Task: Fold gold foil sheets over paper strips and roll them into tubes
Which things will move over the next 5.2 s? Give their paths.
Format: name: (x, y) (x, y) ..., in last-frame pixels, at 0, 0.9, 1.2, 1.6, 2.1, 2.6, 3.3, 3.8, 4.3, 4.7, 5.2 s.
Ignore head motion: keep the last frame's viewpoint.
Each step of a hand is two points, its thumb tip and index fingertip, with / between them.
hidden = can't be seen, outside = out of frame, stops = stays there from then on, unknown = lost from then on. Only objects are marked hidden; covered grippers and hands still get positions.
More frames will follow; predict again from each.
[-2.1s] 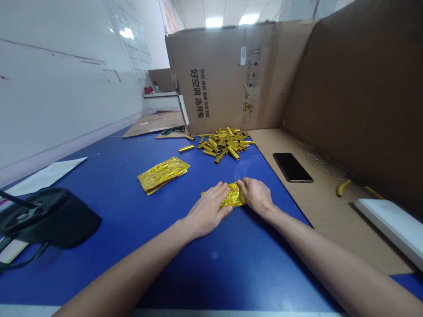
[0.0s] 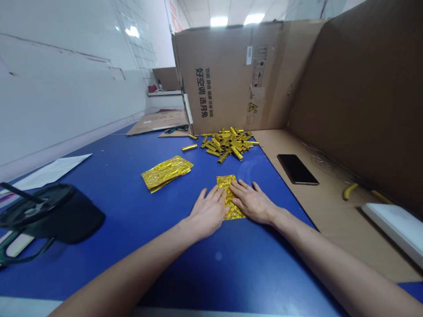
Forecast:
gold foil sheet with paper backing: (229, 197) (229, 196) (233, 196) (229, 185) (225, 187) (224, 184) (226, 186) (223, 188) (224, 190) (225, 189) (229, 190)
left hand: (228, 206)/(227, 193) (232, 201)/(228, 180) (229, 206)/(221, 194) (219, 197)/(216, 195) (223, 199)/(225, 193) (237, 221)/(234, 191) (223, 231)/(220, 197) (221, 220)/(219, 197) (217, 203)/(216, 198) (219, 200)/(214, 198) (214, 181)/(214, 186)
right hand: (234, 200)/(229, 187) (232, 199)/(230, 185) (246, 184)/(251, 174) (219, 220)/(218, 193) (231, 202)/(237, 183) unknown

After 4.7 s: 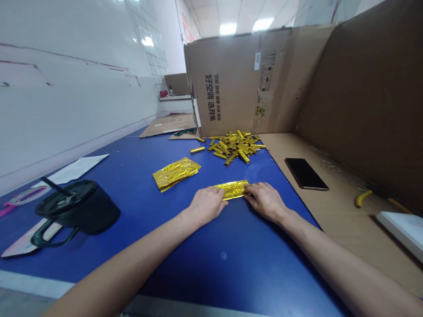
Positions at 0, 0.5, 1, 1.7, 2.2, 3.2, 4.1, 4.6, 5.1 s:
gold foil sheet with paper backing: (231, 190) (235, 192) (239, 196) (233, 193) (230, 187) (233, 189) (233, 188) (233, 189) (237, 191)
left hand: (225, 201)/(221, 199) (221, 182)/(220, 187) (234, 205)/(233, 195) (223, 190)/(222, 191) (216, 184)/(219, 184) (218, 194)/(217, 196) (216, 196)/(214, 195) (215, 196)/(220, 196) (216, 194)/(220, 193)
right hand: (245, 194)/(244, 196) (252, 178)/(254, 185) (253, 185)/(255, 189) (243, 195)/(243, 201) (244, 196)/(238, 197) (249, 188)/(251, 195) (248, 192)/(252, 193) (250, 195)/(247, 195) (240, 211)/(228, 205)

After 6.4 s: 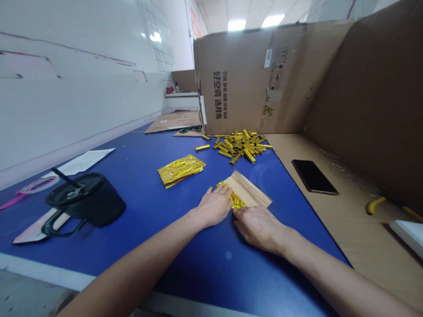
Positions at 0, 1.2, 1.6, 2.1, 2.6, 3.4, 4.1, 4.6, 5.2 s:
gold foil sheet with paper backing: (243, 194) (240, 198) (243, 200) (252, 224) (242, 205) (241, 203) (235, 197) (240, 200) (252, 204)
left hand: (232, 202)/(233, 190) (229, 193)/(229, 193) (235, 204)/(239, 190) (246, 216)/(248, 206) (230, 202)/(230, 203) (227, 201)/(235, 190) (268, 213)/(255, 185) (242, 210)/(227, 186) (253, 226)/(239, 191)
right hand: (239, 222)/(239, 223) (218, 251)/(219, 230) (223, 236)/(218, 232) (251, 195)/(243, 196) (248, 198)/(252, 192) (246, 201)/(253, 192) (252, 205)/(250, 187) (246, 199)/(253, 186) (235, 210)/(234, 192)

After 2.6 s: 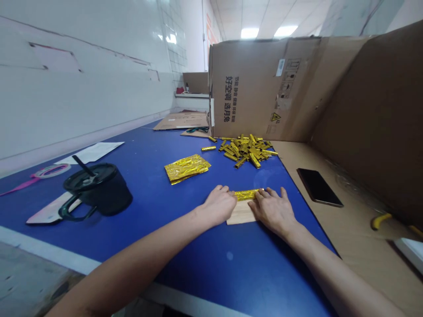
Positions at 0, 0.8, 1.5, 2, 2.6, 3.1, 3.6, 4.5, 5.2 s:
gold foil sheet with paper backing: (245, 208) (244, 206) (238, 199) (243, 203) (255, 208) (241, 201) (237, 208) (246, 192) (241, 186)
left hand: (233, 203)/(233, 205) (231, 202)/(238, 193) (271, 217)/(259, 189) (245, 213)/(230, 188) (255, 229)/(243, 194) (240, 205)/(225, 183) (232, 192)/(228, 174) (238, 205)/(235, 200) (238, 207)/(235, 203)
right hand: (252, 201)/(256, 196) (249, 205)/(256, 196) (255, 209)/(254, 192) (249, 203)/(257, 190) (238, 211)/(237, 194) (249, 203)/(258, 192) (239, 212)/(246, 195) (238, 217)/(233, 216) (246, 208)/(241, 195)

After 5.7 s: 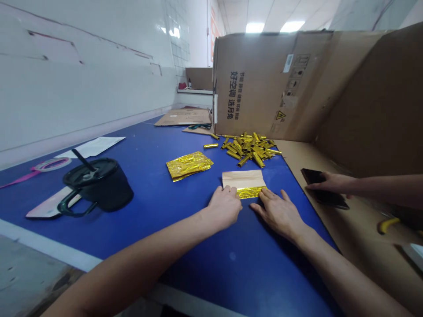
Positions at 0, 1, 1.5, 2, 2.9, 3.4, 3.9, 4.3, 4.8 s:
gold foil sheet with paper backing: (244, 185) (244, 184) (244, 184) (245, 183) (248, 196) (250, 219) stops
left hand: (242, 207)/(236, 203) (249, 217)/(245, 204) (249, 216)/(245, 204) (251, 212)/(242, 199) (239, 198)/(238, 187) (242, 209)/(250, 201) (243, 209)/(244, 208) stops
right hand: (253, 204)/(258, 196) (253, 204)/(258, 195) (253, 204)/(258, 195) (252, 206)/(256, 200) (229, 241)/(225, 222) (251, 200)/(247, 204) (249, 205)/(246, 202) stops

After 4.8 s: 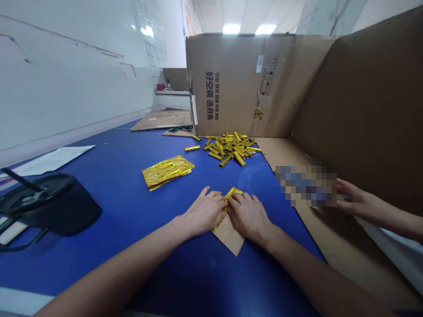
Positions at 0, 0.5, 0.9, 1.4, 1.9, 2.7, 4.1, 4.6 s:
gold foil sheet with paper backing: (231, 224) (230, 224) (225, 222) (223, 217) (227, 209) (222, 208) (220, 192) (227, 194)
left hand: (223, 213)/(228, 209) (224, 212)/(228, 209) (220, 209)/(229, 206) (220, 208)/(225, 206) (212, 206)/(218, 203) (216, 197)/(218, 189) (221, 207)/(224, 207) (219, 202)/(221, 191)
right hand: (230, 206)/(229, 204) (229, 207)/(229, 205) (229, 208)/(232, 206) (228, 211)/(227, 199) (235, 202)/(241, 199) (222, 217)/(232, 199) (233, 206)/(237, 210) (205, 250)/(213, 232)

